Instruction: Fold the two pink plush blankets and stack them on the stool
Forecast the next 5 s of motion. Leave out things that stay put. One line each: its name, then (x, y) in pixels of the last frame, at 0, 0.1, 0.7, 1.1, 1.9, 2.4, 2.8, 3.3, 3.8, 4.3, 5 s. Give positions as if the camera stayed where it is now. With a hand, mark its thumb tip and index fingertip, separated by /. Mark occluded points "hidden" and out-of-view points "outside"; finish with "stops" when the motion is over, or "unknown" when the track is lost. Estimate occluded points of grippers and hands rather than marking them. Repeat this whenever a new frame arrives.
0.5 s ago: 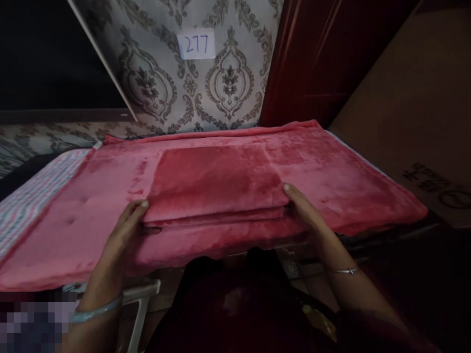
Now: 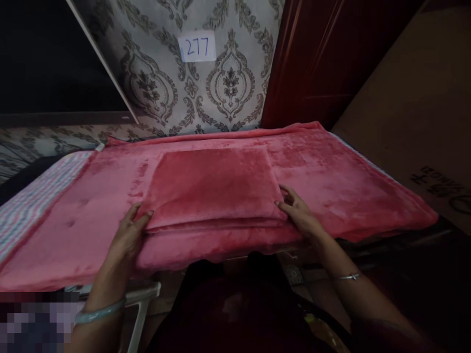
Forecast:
left hand: (156, 210)/(147, 199) (156, 211)/(150, 201) (156, 213)/(154, 209) (158, 180)/(155, 170) (213, 169)/(205, 158) (207, 164)/(200, 158) (180, 162)/(173, 159) (179, 160)/(171, 157) (210, 206)/(202, 182) (209, 207)/(202, 185) (227, 227)/(232, 202)
right hand: (275, 198)/(276, 182) (275, 200)/(276, 185) (269, 204)/(272, 192) (266, 163)/(271, 145) (238, 162)/(242, 156) (238, 164)/(241, 157) (238, 162)/(241, 156) (238, 160)/(242, 155) (222, 199)/(222, 180) (222, 199)/(222, 181) (261, 217)/(256, 199)

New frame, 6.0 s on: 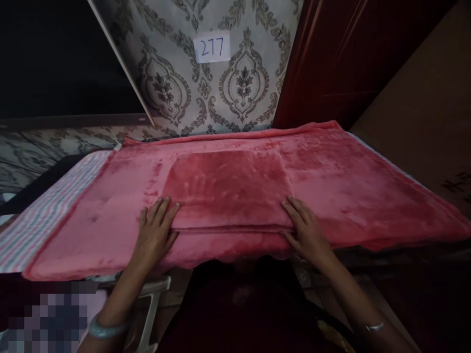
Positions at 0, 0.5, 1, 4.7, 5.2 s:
left hand: (173, 227)/(180, 205) (162, 226)/(168, 207) (181, 231)/(181, 207) (183, 163)/(180, 163) (186, 154)/(176, 148)
right hand: (283, 226)/(283, 202) (291, 227)/(284, 202) (293, 220)/(288, 200) (270, 160)/(274, 154) (263, 154)/(267, 144)

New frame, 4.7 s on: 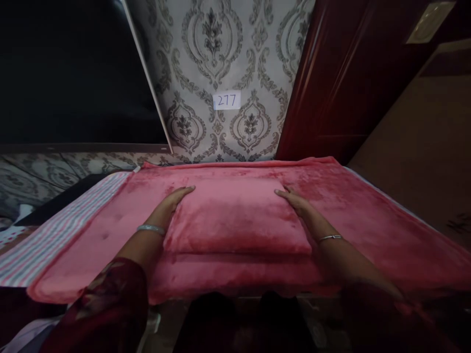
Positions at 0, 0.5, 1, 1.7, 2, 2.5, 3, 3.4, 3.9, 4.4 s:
folded pink plush blanket: (237, 216) (235, 208) (234, 211) (234, 211) (234, 211) (225, 210) (230, 212) stops
left hand: (196, 187)/(193, 187) (199, 179)/(191, 173) (227, 184)/(222, 178) (228, 185)/(222, 180) (209, 186)/(206, 180) (177, 223)/(175, 227) (172, 233)/(169, 236) (177, 237)/(172, 237) (172, 235)/(169, 235) (232, 224)/(227, 203)
right hand: (276, 189)/(280, 183) (269, 183)/(273, 174) (247, 184)/(248, 180) (247, 186)/(248, 182) (248, 187)/(248, 182) (257, 203)/(255, 192) (269, 216)/(266, 205) (303, 226)/(295, 225) (303, 226)/(301, 227) (245, 221)/(245, 204)

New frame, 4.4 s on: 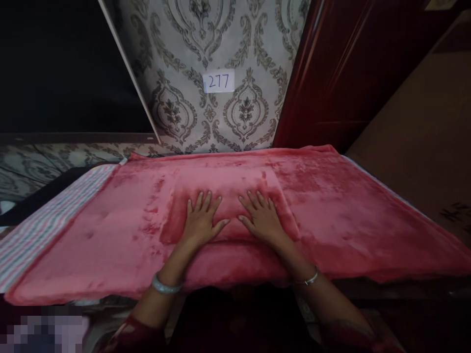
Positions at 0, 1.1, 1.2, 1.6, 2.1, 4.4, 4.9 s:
left hand: (226, 218)/(220, 196) (217, 180)/(213, 171) (218, 179)/(213, 171) (217, 179)/(213, 170) (201, 178)/(194, 172) unknown
right hand: (239, 215)/(239, 196) (236, 178)/(238, 170) (236, 178)/(238, 171) (236, 177)/(238, 170) (237, 177)/(238, 170) (266, 187)/(256, 190) (297, 193)/(279, 195)

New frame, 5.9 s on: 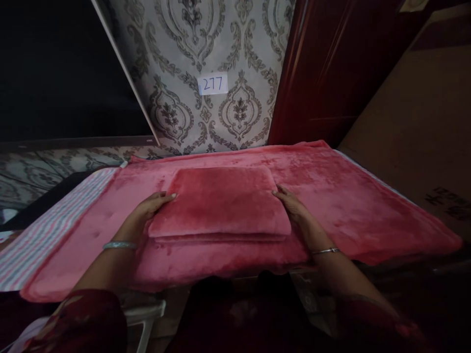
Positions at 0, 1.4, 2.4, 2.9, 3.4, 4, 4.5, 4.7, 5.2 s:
left hand: (179, 195)/(173, 194) (201, 177)/(194, 173) (180, 171)/(173, 171) (206, 175)/(201, 166) (226, 194)/(224, 183) (226, 191)/(223, 180) (225, 216)/(225, 200) (223, 218)/(223, 202) (173, 233)/(186, 215)
right hand: (271, 192)/(272, 183) (244, 176)/(248, 174) (259, 168)/(262, 163) (244, 169)/(243, 162) (233, 184)/(232, 176) (251, 205)/(251, 192) (249, 221)/(247, 204) (248, 225)/(247, 208) (270, 232)/(255, 209)

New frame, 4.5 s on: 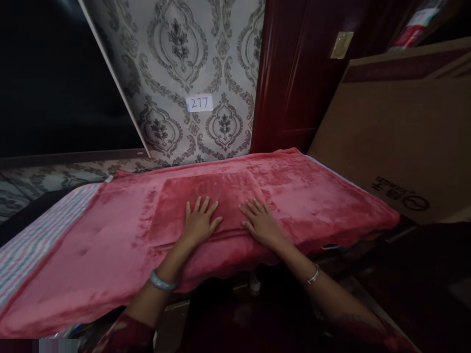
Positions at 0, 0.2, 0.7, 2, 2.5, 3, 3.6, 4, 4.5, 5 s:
left hand: (220, 217)/(218, 202) (218, 219)/(217, 205) (169, 240)/(182, 220) (230, 187)/(228, 178) (219, 182)/(214, 182) (197, 181)/(193, 188) (177, 182)/(172, 191) (183, 177)/(178, 181) (229, 195)/(225, 183) (229, 194)/(225, 183)
right hand: (242, 218)/(239, 205) (242, 223)/(239, 208) (262, 228)/(246, 208) (238, 186)/(239, 178) (238, 188)/(239, 180) (238, 188)/(239, 181) (238, 187)/(239, 180) (238, 187)/(239, 180) (237, 181)/(233, 175) (235, 183)/(232, 179)

